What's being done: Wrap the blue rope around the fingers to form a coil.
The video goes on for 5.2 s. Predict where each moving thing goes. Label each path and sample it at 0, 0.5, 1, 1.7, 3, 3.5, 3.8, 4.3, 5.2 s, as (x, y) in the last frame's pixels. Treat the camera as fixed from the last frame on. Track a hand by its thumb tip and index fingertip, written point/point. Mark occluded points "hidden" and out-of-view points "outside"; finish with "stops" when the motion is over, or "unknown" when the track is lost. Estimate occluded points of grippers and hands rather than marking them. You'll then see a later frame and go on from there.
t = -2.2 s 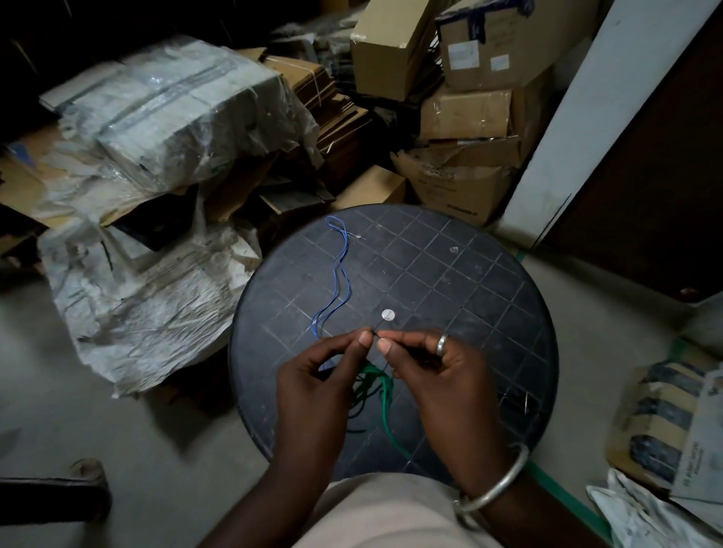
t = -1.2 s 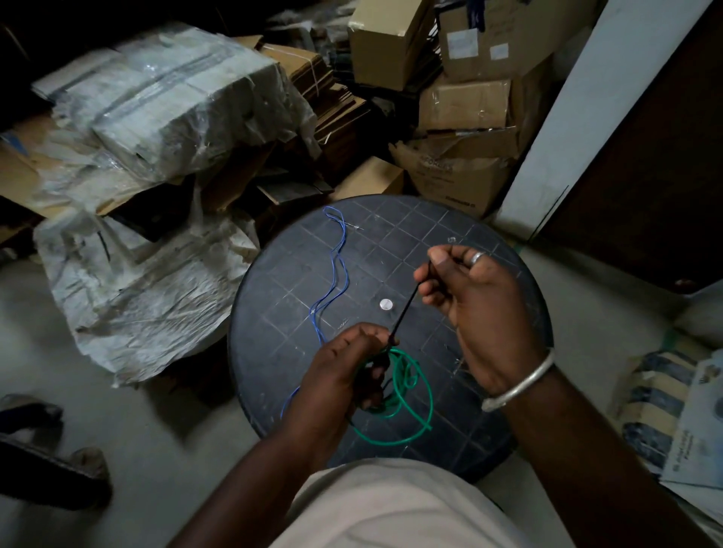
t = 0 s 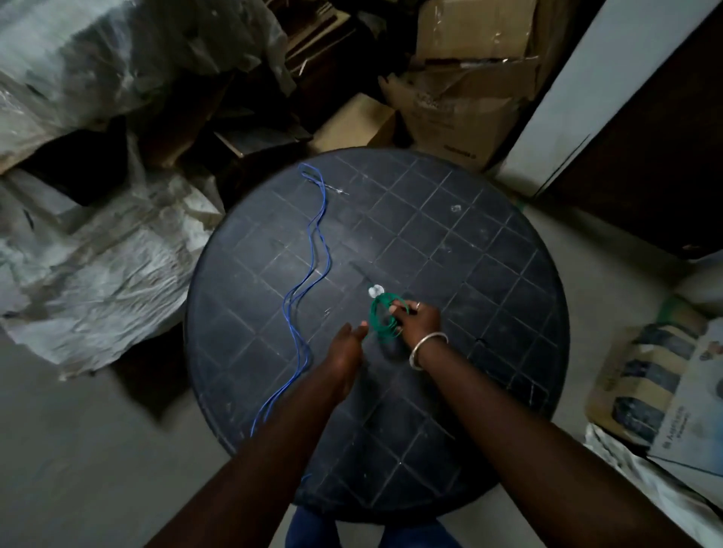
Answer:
blue rope: (300, 288) (300, 288) (224, 326) (123, 476) outside outside (278, 428) (146, 511) outside
left hand: (367, 323)/(370, 328) (328, 425)/(334, 429) (273, 453)/(258, 461) (94, 530)/(136, 538) outside (208, 401)/(250, 353) (235, 497)/(314, 459) (80, 433)/(191, 329) (18, 542)/(195, 385)
right hand: (390, 315)/(392, 311) (397, 303)/(398, 312) (338, 384)/(336, 392) (218, 445)/(229, 454) (307, 393)/(309, 461) outside (418, 337)/(420, 402) (261, 538)/outside (252, 513)/outside

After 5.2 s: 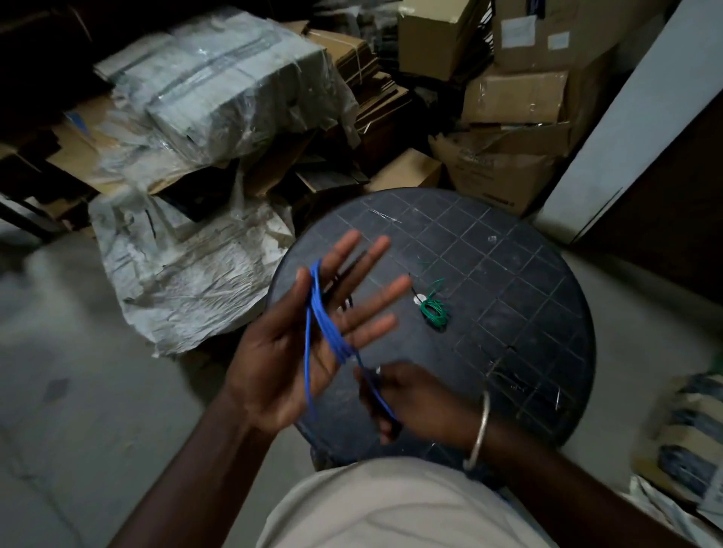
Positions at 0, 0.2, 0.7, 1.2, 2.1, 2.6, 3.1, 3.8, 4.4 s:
blue rope: (328, 328) (325, 295) (374, 363) (316, 288) (338, 304) (369, 360) (300, 283) (348, 340) (369, 375)
left hand: (322, 272)/(371, 243) (339, 282)/(353, 255) (379, 361)/(417, 385) (338, 298)/(344, 265) (333, 278)/(355, 250) (363, 321)/(390, 383) (322, 290)/(324, 257) (348, 299)/(365, 335) (358, 333)/(381, 404)
right hand: (355, 369)/(365, 406) (368, 369)/(373, 417) (426, 258)/(428, 292) (354, 427)/(372, 449) (366, 370)/(382, 412) (459, 268)/(459, 296) (366, 410)/(372, 431) (400, 366)/(383, 364) (445, 384)/(427, 388)

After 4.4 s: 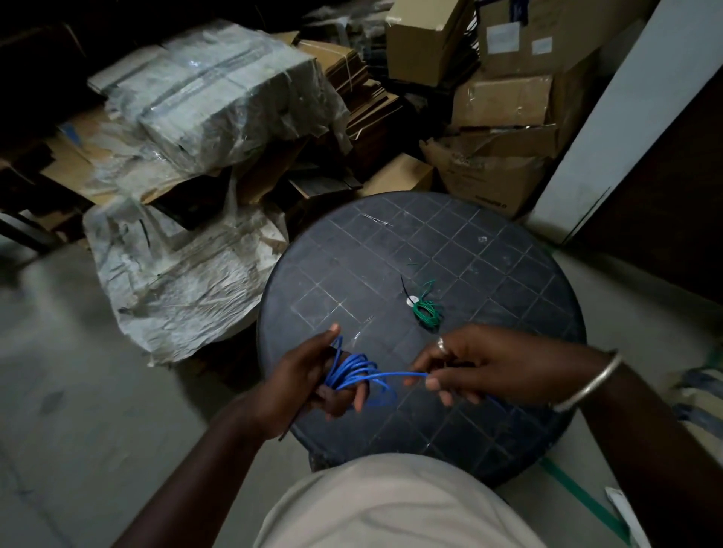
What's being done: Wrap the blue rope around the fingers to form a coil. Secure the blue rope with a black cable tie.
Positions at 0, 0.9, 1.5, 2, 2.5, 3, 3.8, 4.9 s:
blue rope: (354, 372) (351, 338) (451, 384) (446, 406) (432, 404) (405, 436) (389, 354) (385, 316)
black cable tie: hidden hidden hidden hidden hidden (485, 362) (453, 354) (447, 311)
left hand: (343, 331)/(366, 400) (346, 304)/(379, 322) (432, 355)/(458, 389) (427, 378)/(429, 405) (414, 371)/(422, 392) (382, 404)/(391, 432) (355, 321)/(368, 352) (358, 280)/(368, 312)
right hand: (428, 379)/(411, 383) (407, 388)/(402, 377) (452, 350)/(459, 347) (461, 369)/(443, 382) (443, 387)/(441, 392) (485, 370)/(492, 377) (446, 358)/(461, 352) (439, 309)/(452, 310)

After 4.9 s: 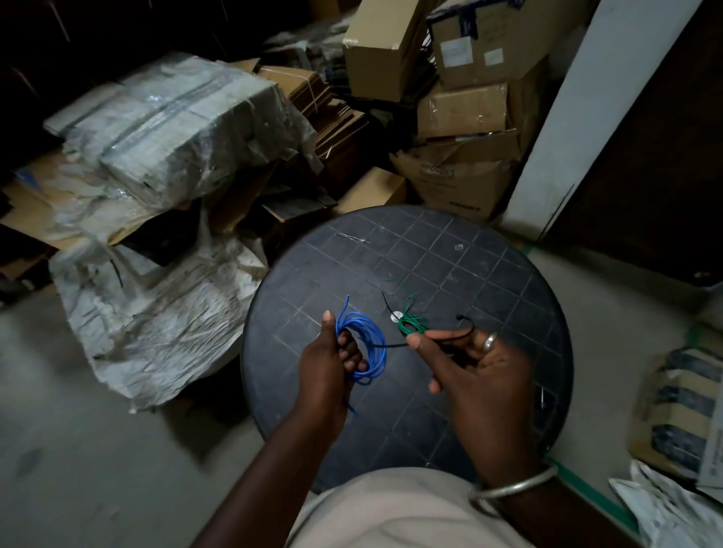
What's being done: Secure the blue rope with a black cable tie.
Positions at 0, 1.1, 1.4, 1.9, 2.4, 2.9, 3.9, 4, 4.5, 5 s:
blue rope: (363, 347) (363, 351) (371, 355) (360, 350) (341, 353) (350, 356) (354, 353) (355, 352) (361, 370) (367, 395)
black cable tie: (420, 341) (389, 358) (390, 387) (374, 366) (371, 383) (348, 339) (355, 326) (355, 325) (384, 361) (401, 376)
left hand: (331, 311)/(345, 345) (349, 321)/(382, 328) (355, 326)/(390, 326) (339, 319)/(360, 318) (308, 311)/(325, 332) (339, 323)/(346, 332) (342, 331)/(354, 343) (345, 327)/(368, 326) (361, 324)/(368, 319) (383, 349)/(382, 348)
right hand: (413, 340)/(426, 339) (381, 369)/(394, 383) (385, 375)/(398, 388) (380, 383)/(385, 387) (373, 383)/(386, 382) (361, 390)/(373, 398) (363, 384)/(379, 398) (364, 382)/(379, 397) (408, 338)/(405, 334) (415, 328)/(411, 327)

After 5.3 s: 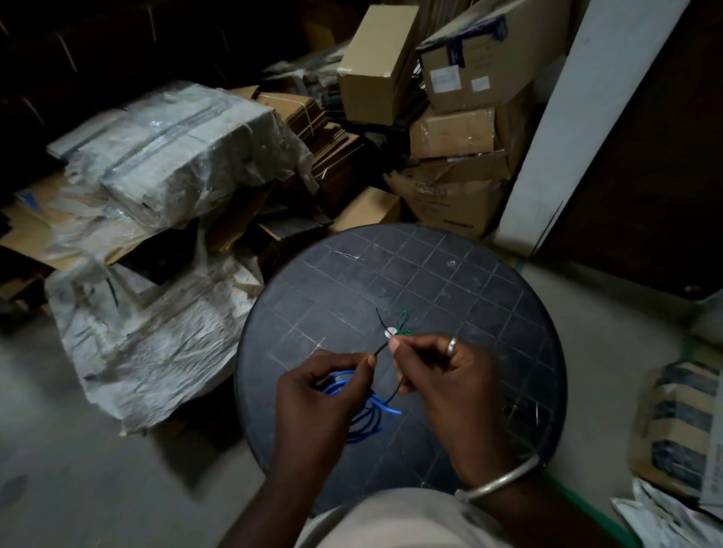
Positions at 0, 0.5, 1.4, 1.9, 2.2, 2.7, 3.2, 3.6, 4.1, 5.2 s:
blue rope: (359, 407) (359, 407) (365, 419) (369, 420) (364, 421) (358, 414) (375, 422) (374, 423) (366, 421) (375, 438)
black cable tie: (391, 395) (388, 397) (406, 416) (404, 403) (405, 414) (389, 435) (408, 394) (406, 396) (394, 390) (390, 378)
left hand: (370, 363)/(371, 360) (370, 362)/(370, 356) (374, 367)/(382, 358) (374, 373)/(377, 368) (370, 370)/(372, 369) (355, 360)/(359, 358) (382, 373)/(383, 367) (380, 373)/(380, 367) (373, 369)/(372, 365) (379, 378)/(387, 381)
right hand: (394, 343)/(395, 346) (386, 346)/(386, 354) (412, 375)/(397, 380) (398, 360)/(393, 348) (395, 368)/(398, 340) (400, 415)/(388, 383) (395, 366)/(411, 321) (390, 367)/(414, 334) (387, 373)/(416, 338) (401, 355)/(397, 358)

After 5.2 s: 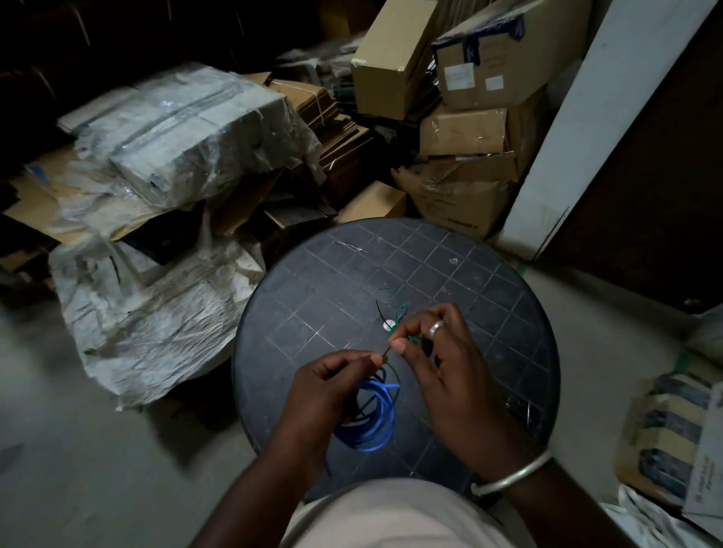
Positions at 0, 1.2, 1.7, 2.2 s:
blue rope: (369, 416) (388, 368) stops
black cable tie: (387, 359) (375, 336) (385, 345) (383, 350)
left hand: (376, 360)/(384, 363) (379, 343)/(388, 348) (383, 368)/(384, 365) (380, 374)/(375, 368)
right hand: (399, 338)/(395, 341) (394, 367)/(393, 358) (399, 369)/(401, 367) (399, 357)/(403, 373)

